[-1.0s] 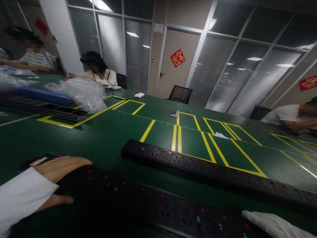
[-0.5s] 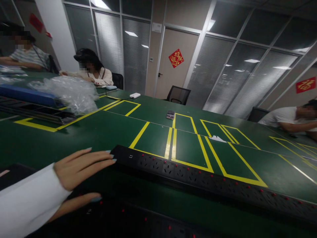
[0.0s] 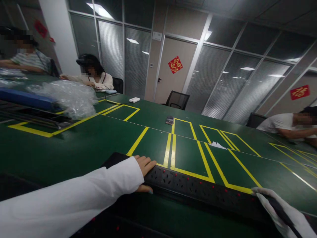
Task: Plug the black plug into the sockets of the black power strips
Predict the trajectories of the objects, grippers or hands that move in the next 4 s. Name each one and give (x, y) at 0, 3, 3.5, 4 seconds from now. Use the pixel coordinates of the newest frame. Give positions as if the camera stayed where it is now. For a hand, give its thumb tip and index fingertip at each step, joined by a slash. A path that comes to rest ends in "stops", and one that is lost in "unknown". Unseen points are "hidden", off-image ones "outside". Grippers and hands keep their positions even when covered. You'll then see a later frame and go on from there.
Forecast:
long black power strip with label: (146, 229) hidden hidden (241, 199)
long black power strip: (206, 193) (215, 156) stops
black plug with cable: (263, 195) (198, 166) (200, 171) (203, 176)
right hand: (257, 200)/(254, 192) (196, 172)/(192, 162) unknown

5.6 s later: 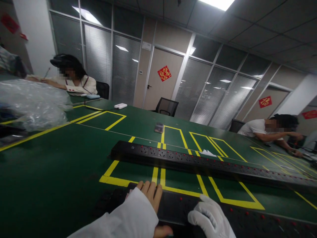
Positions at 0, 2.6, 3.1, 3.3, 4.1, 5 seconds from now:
long black power strip with label: (233, 220) (251, 232) (242, 228) (242, 228) (243, 233) (232, 225)
black plug with cable: hidden hidden (193, 208) (192, 206) (204, 194) (188, 210)
left hand: (159, 195)/(159, 185) (168, 220)/(161, 185) (169, 225)/(161, 184) (168, 223)/(160, 184) stops

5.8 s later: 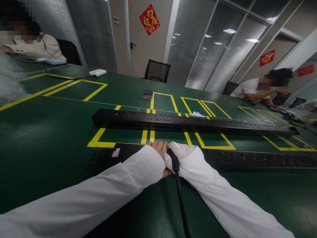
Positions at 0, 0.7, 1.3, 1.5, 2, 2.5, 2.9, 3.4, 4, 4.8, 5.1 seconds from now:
left hand: (169, 159)/(166, 144) (168, 159)/(165, 145) (172, 169)/(166, 145) (173, 169)/(166, 145) (166, 153)/(165, 145) (172, 168)/(166, 144) (171, 168)/(166, 144) (171, 168)/(166, 145) (170, 170)/(165, 145) (172, 168)/(167, 144) (171, 166)/(167, 145)

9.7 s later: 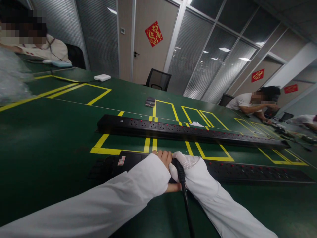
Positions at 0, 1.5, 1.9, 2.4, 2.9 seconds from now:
left hand: (179, 180)/(171, 155) (173, 166)/(170, 154) (170, 162)/(169, 154) (172, 164)/(169, 154) (182, 184)/(170, 154)

